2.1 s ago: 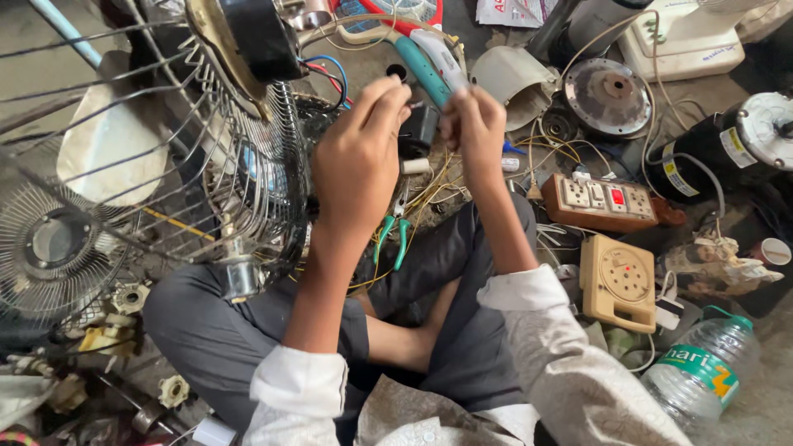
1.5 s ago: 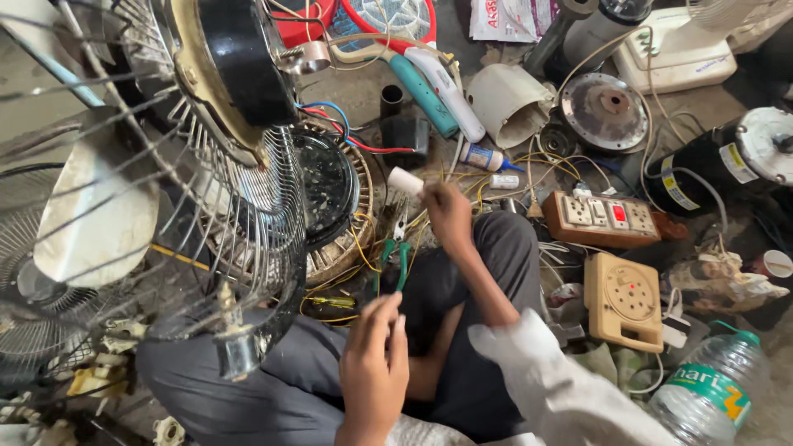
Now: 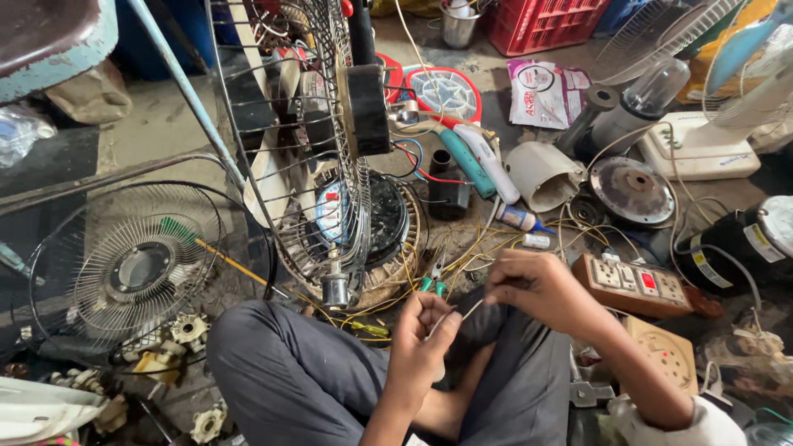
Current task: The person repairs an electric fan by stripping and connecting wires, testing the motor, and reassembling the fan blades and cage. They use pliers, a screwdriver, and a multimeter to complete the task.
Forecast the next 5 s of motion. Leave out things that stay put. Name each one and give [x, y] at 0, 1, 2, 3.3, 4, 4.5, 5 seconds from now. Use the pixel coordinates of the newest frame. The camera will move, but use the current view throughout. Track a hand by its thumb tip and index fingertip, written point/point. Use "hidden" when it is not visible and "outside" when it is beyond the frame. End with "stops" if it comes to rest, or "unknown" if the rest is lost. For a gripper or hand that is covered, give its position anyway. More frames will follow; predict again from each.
white cylindrical capacitor: [437, 369] [415, 230] [419, 229] [423, 229] [423, 237] [421, 251] [409, 242]
left hand: [456, 315]/[447, 310] [415, 218]/[410, 207] [420, 207]/[421, 202] [429, 207]/[431, 204] [422, 207]/[427, 202] [400, 217]/[414, 213] [408, 228]/[409, 218]
right hand: [491, 298]/[492, 291] [429, 189]/[427, 189] [438, 206]/[437, 189] [446, 202]/[445, 213] [445, 207]/[449, 197] [467, 191]/[466, 217] [378, 183]/[372, 173]

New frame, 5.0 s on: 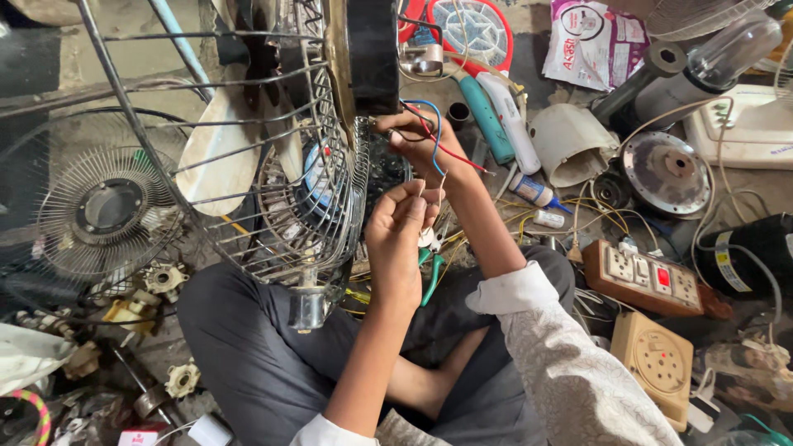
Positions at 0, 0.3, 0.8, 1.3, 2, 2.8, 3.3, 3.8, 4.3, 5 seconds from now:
white cylindrical capacitor: [425, 237] [439, 246] [442, 236] [453, 240] [435, 233] [441, 223] [449, 225] [451, 223] [448, 226] [443, 213]
red, blue and black motor wires: [435, 136] [435, 137] [449, 143] [434, 141] [437, 142] [446, 140] [454, 135] [447, 133] stops
left hand: [420, 199]/[422, 186] [432, 194]/[438, 190] [451, 182]/[448, 170] [418, 198]/[422, 190] [433, 183]/[436, 179] [444, 173]/[447, 169] [449, 171]/[453, 169] [461, 174]/[461, 171] [450, 174]/[454, 171] [437, 174]/[436, 165]
right hand: [390, 138]/[384, 124] [441, 151]/[435, 144] [464, 174]/[459, 168] [451, 169]/[451, 168] [449, 176]/[450, 173] [460, 178]/[459, 175] [472, 177]/[481, 163] [486, 164]/[481, 189] [474, 175]/[485, 164] [460, 167]/[450, 157]

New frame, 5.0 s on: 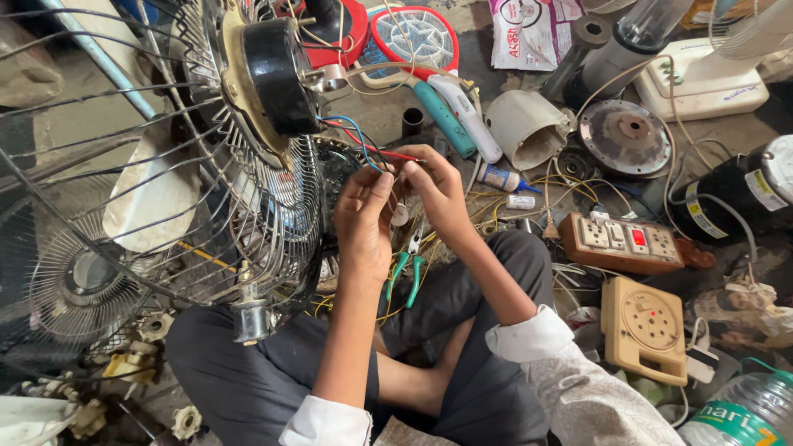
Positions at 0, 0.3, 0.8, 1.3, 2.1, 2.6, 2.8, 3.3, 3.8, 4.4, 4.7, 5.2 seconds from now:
white cylindrical capacitor: [399, 214] [392, 225] [396, 223] [391, 228] [388, 214] [375, 220] stops
long yellow test wire: [327, 304] [327, 304] [327, 304] [327, 304] [327, 304] [327, 304] [327, 304] [327, 304] [348, 328] [325, 433] [368, 408] [371, 370]
left hand: [385, 179]/[383, 170] [372, 188]/[362, 177] [367, 195]/[364, 187] [358, 193]/[356, 189] [349, 201]/[350, 181] [395, 312]/[402, 306] [386, 320]/[395, 315] [398, 321]/[390, 311] [377, 320]/[368, 304] [235, 417]/[224, 416] [236, 411]/[230, 413] [235, 401]/[227, 406]
right hand: [408, 167]/[398, 160] [392, 174]/[390, 173] [414, 171]/[397, 177] [389, 180]/[385, 177] [424, 173]/[401, 174] [502, 223]/[479, 221] [496, 226]/[475, 224] [429, 283]/[433, 274] [379, 272]/[379, 249] [530, 251]/[513, 271] [536, 285]/[505, 298] [513, 286]/[485, 297]

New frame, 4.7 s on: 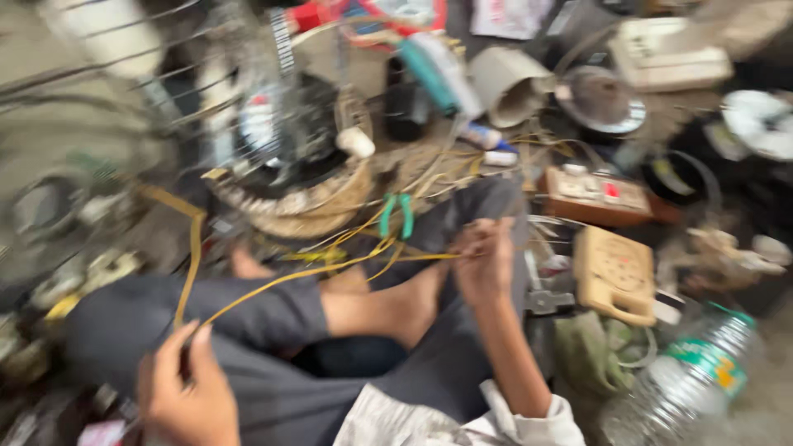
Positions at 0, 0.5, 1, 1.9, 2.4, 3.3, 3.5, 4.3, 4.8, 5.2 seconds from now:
green-handled pliers: [398, 207] [398, 207] [398, 207] [485, 178] [434, 128] stops
long yellow test wire: [347, 263] [344, 255] [310, 257] [332, 246] [311, 260] [246, 318] [237, 302] [324, 291] [130, 363] [282, 411]
left hand: [202, 332]/[196, 333] [202, 333]/[193, 338] [204, 331]/[192, 334] [400, 256]/[377, 263] [260, 311]/[291, 311] [2, 417]/[61, 394] [33, 389]/[85, 375] [295, 327]/[303, 320] outside [355, 342]/[368, 356]
right hand: [513, 220]/[483, 233] [490, 224]/[463, 235] [433, 253]/[419, 209] [478, 190]/[482, 176] [431, 156]/[425, 140] [359, 273]/[349, 256] [359, 285]/[345, 262] [421, 260]/[406, 239] [335, 298]/[328, 268] [478, 239]/[474, 224]

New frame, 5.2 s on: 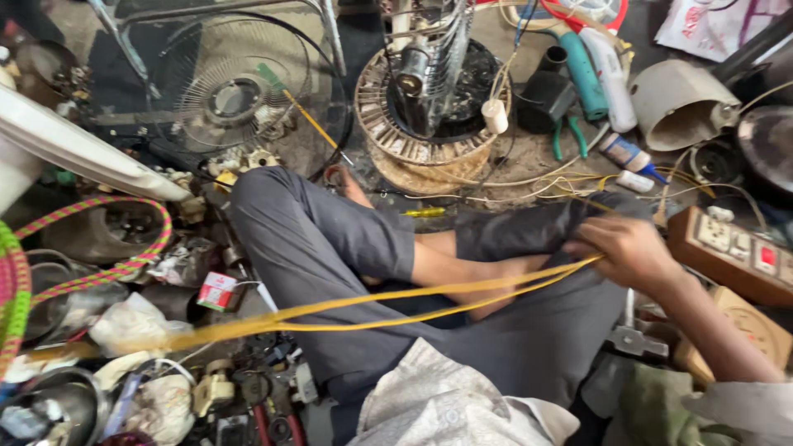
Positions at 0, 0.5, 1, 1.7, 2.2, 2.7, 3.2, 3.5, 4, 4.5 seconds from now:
long yellow test wire: [359, 310] [367, 197] [381, 210] [476, 244] [467, 237] [468, 241] [458, 238] [452, 237] [495, 226] [512, 217]
left hand: [439, 279]/[442, 299] [579, 322]/[562, 329] [545, 313]/[534, 322] [520, 257]/[527, 264] [478, 243]/[481, 241] [477, 246]/[476, 256] [462, 240]/[467, 253] [462, 242]/[469, 247] [503, 217]/[510, 224] [507, 225]/[516, 231]
right hand: [575, 254]/[576, 238] [560, 184]/[569, 190] [445, 267]/[434, 241] [551, 240]/[541, 238] [678, 260]/[660, 257] [710, 209]/[736, 212] [748, 228]/[763, 218] [734, 235]/[747, 225] [549, 251]/[544, 231] [543, 215]/[535, 219]

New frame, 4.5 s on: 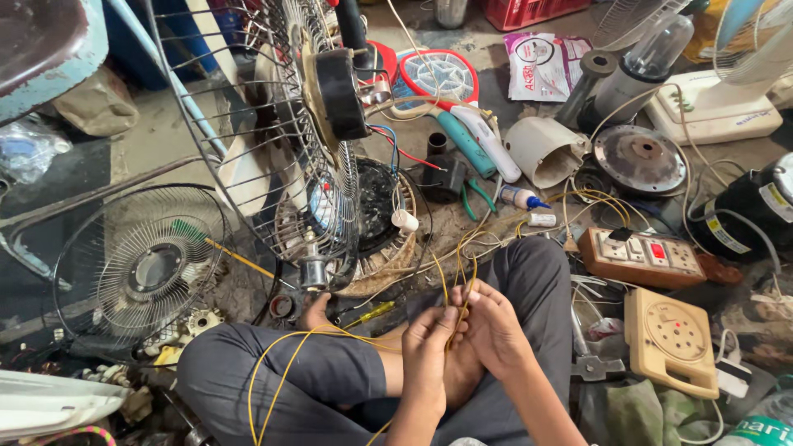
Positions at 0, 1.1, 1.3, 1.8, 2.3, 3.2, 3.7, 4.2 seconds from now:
long yellow test wire: [452, 304] [452, 281] [452, 281] [451, 279] stops
left hand: [451, 312]/[460, 315] [411, 244]/[420, 248] [411, 243]/[419, 247] [405, 239]/[411, 242] stops
right hand: [476, 295]/[472, 299] [490, 237]/[497, 250] [491, 236]/[498, 249] [482, 232]/[490, 241] [476, 224]/[484, 232] [473, 227]/[483, 237] stops

